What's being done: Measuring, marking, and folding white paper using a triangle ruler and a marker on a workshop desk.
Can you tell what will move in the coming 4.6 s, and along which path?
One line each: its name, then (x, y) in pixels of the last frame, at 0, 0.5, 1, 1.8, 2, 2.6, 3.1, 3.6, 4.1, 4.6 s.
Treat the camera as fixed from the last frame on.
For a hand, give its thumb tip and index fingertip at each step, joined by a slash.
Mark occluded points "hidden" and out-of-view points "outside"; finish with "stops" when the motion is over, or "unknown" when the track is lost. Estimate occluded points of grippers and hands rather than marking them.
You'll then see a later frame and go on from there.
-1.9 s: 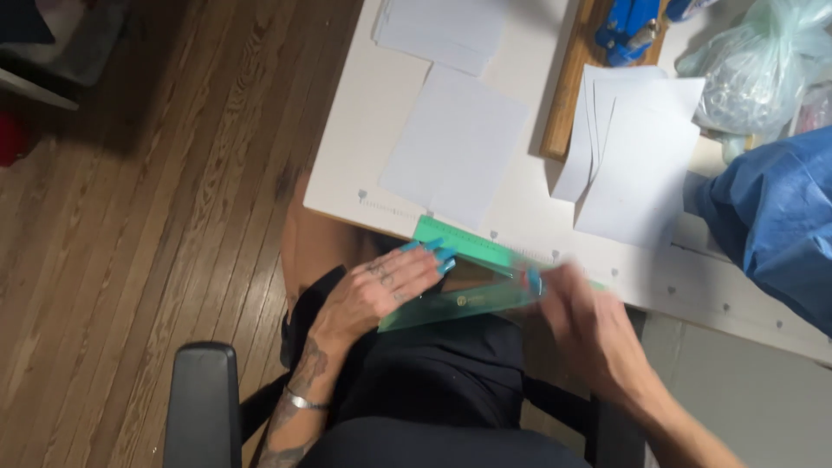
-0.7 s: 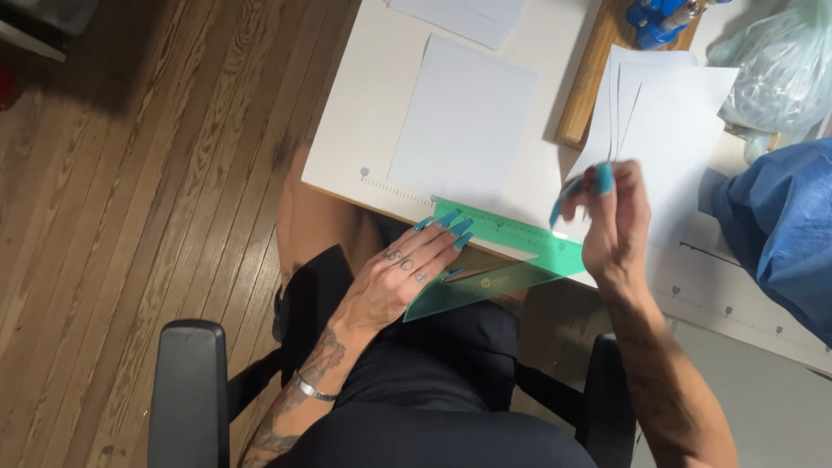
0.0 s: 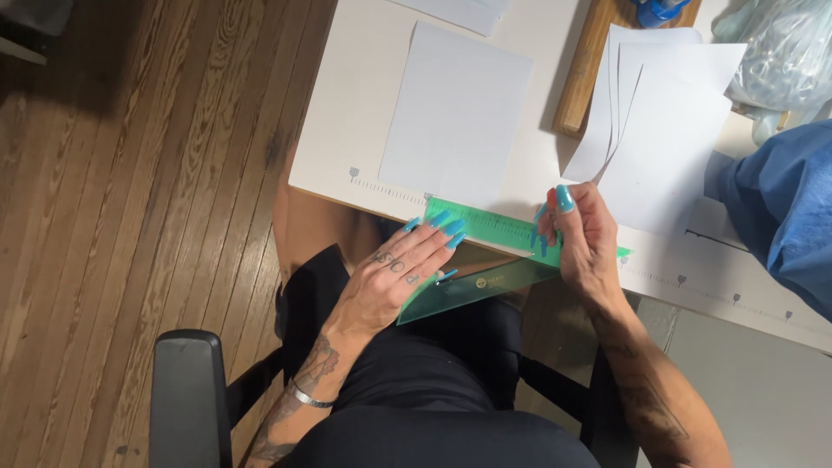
small red marker: (553, 198) (556, 193) (554, 195) (548, 194) (502, 200) (452, 204) hidden hidden hidden hidden
left hand: (444, 273)/(455, 247) (446, 267)/(457, 241) (446, 266)/(457, 240) (444, 270)/(455, 243) (438, 272)/(454, 246) (426, 270)/(448, 246) stops
right hand: (563, 197)/(551, 212) (566, 192)/(552, 204) (564, 195)/(552, 208) (555, 193)/(546, 204) (507, 202)/(507, 207) (461, 204)/(469, 212) (461, 203)/(473, 211) stops

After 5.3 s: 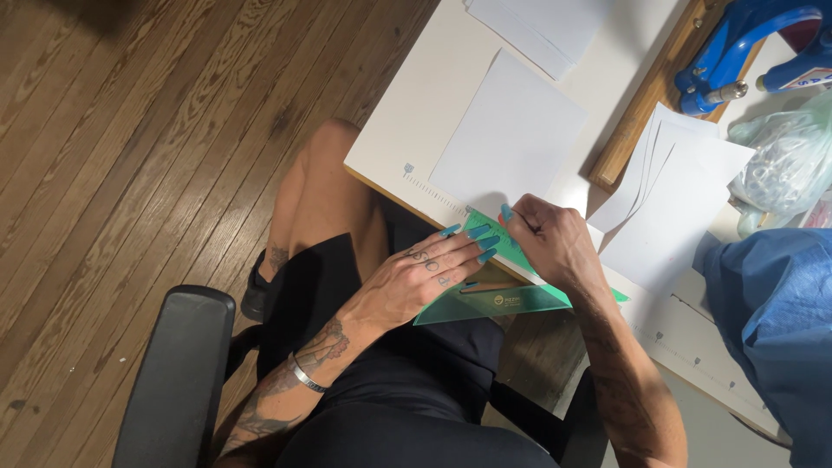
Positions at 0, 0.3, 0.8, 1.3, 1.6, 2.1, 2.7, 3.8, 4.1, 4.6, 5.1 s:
green triangle ruler: (498, 274) (497, 274) (497, 276) (497, 277) (486, 270) (492, 264) (493, 264) (486, 265) stops
small red marker: hidden hidden hidden (533, 209) (545, 224) (555, 226) (553, 229) (474, 197) (463, 198) hidden hidden
left hand: (460, 279)/(491, 256) (459, 278)/(486, 257) (463, 284)/(487, 260) (466, 286)/(489, 260) (448, 278)/(470, 255) (453, 270)/(474, 246) (456, 268)/(475, 245) (451, 272)/(469, 250) (448, 274)/(467, 250) (444, 272)/(467, 250) (441, 270)/(465, 247)
right hand: (512, 218)/(518, 231) (508, 220)/(515, 230) (507, 217)/(517, 231) (537, 206)/(531, 223) (552, 219)/(546, 238) (565, 220)/(558, 244) (562, 224)/(555, 246) (483, 197)/(490, 209) (471, 193)/(480, 207) stops

